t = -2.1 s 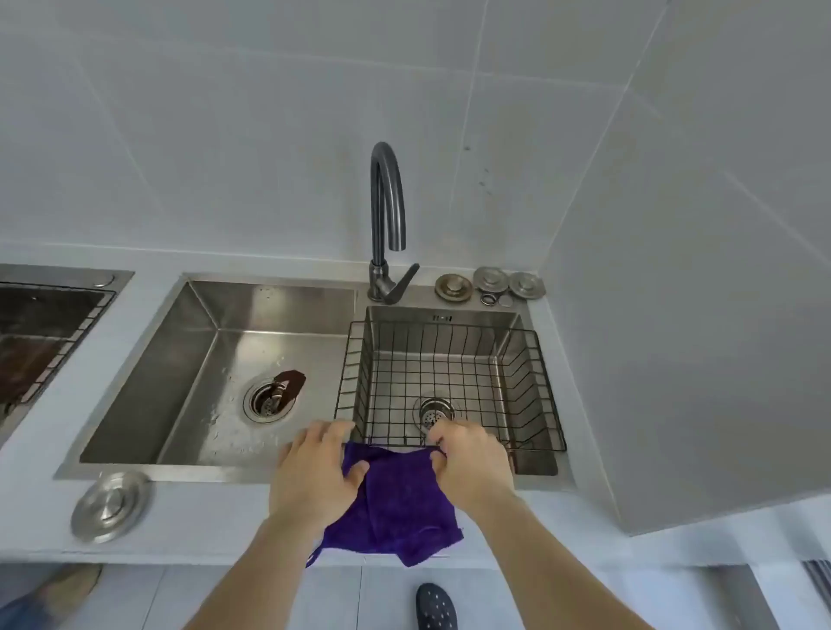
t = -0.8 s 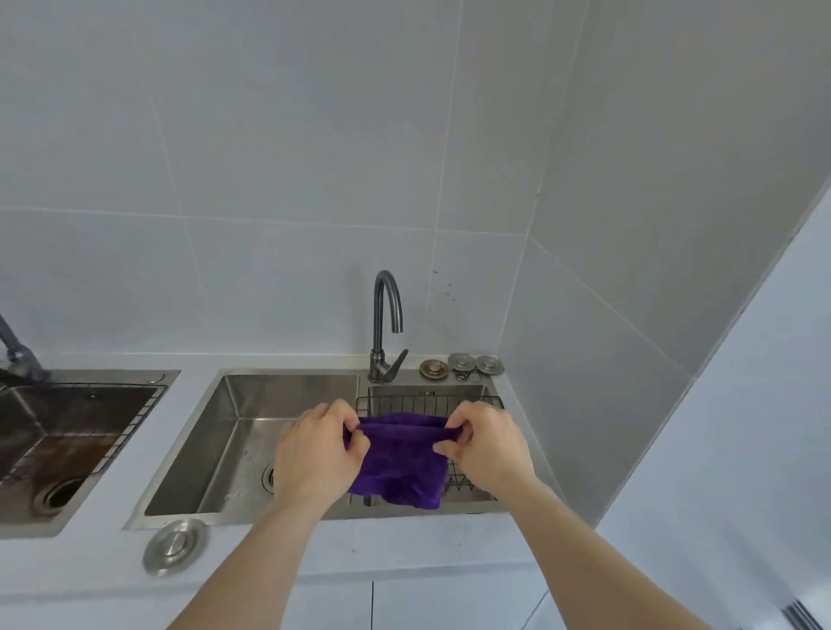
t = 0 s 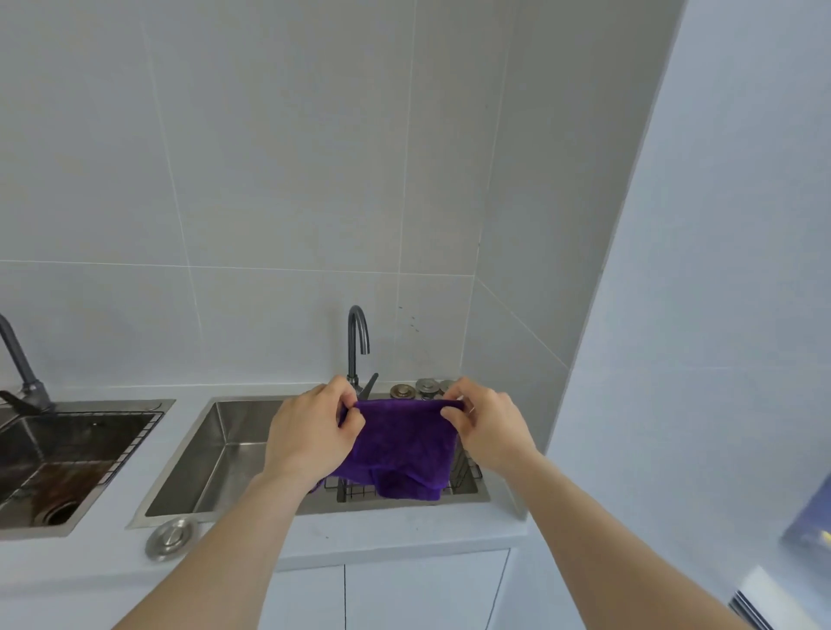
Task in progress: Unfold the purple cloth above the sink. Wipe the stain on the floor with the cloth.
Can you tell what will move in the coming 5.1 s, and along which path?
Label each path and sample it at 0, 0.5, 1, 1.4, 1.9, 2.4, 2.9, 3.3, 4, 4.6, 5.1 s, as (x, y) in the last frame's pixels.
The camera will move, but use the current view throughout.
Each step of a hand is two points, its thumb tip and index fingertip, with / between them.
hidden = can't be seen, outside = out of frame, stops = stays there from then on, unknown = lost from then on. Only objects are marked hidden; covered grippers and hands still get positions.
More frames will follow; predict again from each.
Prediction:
purple cloth: (400, 447) (495, 557) outside outside outside outside outside outside outside outside outside
left hand: (354, 405)/(351, 407) (439, 520)/(438, 522) outside outside outside outside outside outside stops
right hand: (448, 408)/(443, 407) (542, 511)/(541, 510) outside outside outside outside outside outside outside outside outside

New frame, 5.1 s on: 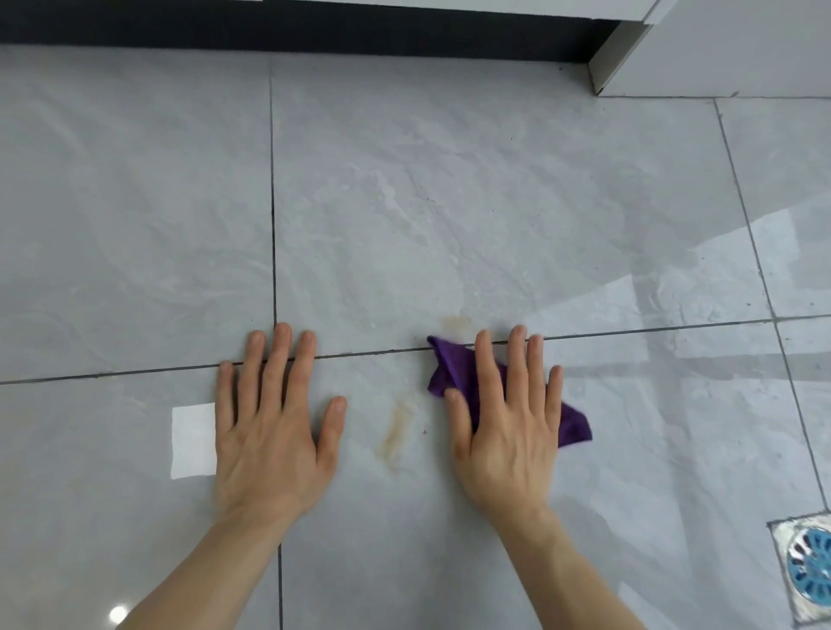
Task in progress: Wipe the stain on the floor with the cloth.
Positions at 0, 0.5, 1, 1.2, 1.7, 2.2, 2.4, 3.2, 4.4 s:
purple cloth: (493, 394) (474, 303) (416, 424) (425, 426) (486, 397) (457, 470) (449, 435) (427, 359) (499, 393)
right hand: (456, 386)/(488, 335) (488, 278)/(471, 266) (375, 442)/(374, 389) (389, 438)/(388, 386) (455, 413)/(479, 361) (474, 417)/(446, 419) (470, 398)/(492, 365) (423, 357)/(410, 338) (473, 398)/(476, 355)

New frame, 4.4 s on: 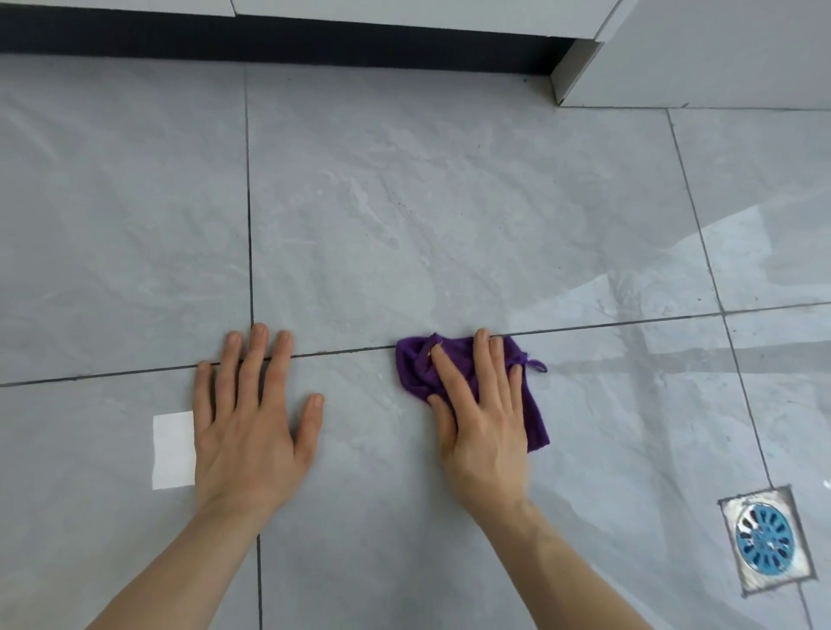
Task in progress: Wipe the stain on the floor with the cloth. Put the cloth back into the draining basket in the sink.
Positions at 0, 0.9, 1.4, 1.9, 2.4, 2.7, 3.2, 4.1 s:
purple cloth: (467, 386) (449, 437) (420, 485) outside hidden hidden hidden hidden
left hand: (311, 397)/(274, 337) (423, 483)/(439, 425) (376, 515)/(399, 468) outside unknown
right hand: (443, 391)/(445, 350) (450, 493)/(459, 411) (458, 510)/(437, 471) outside unknown

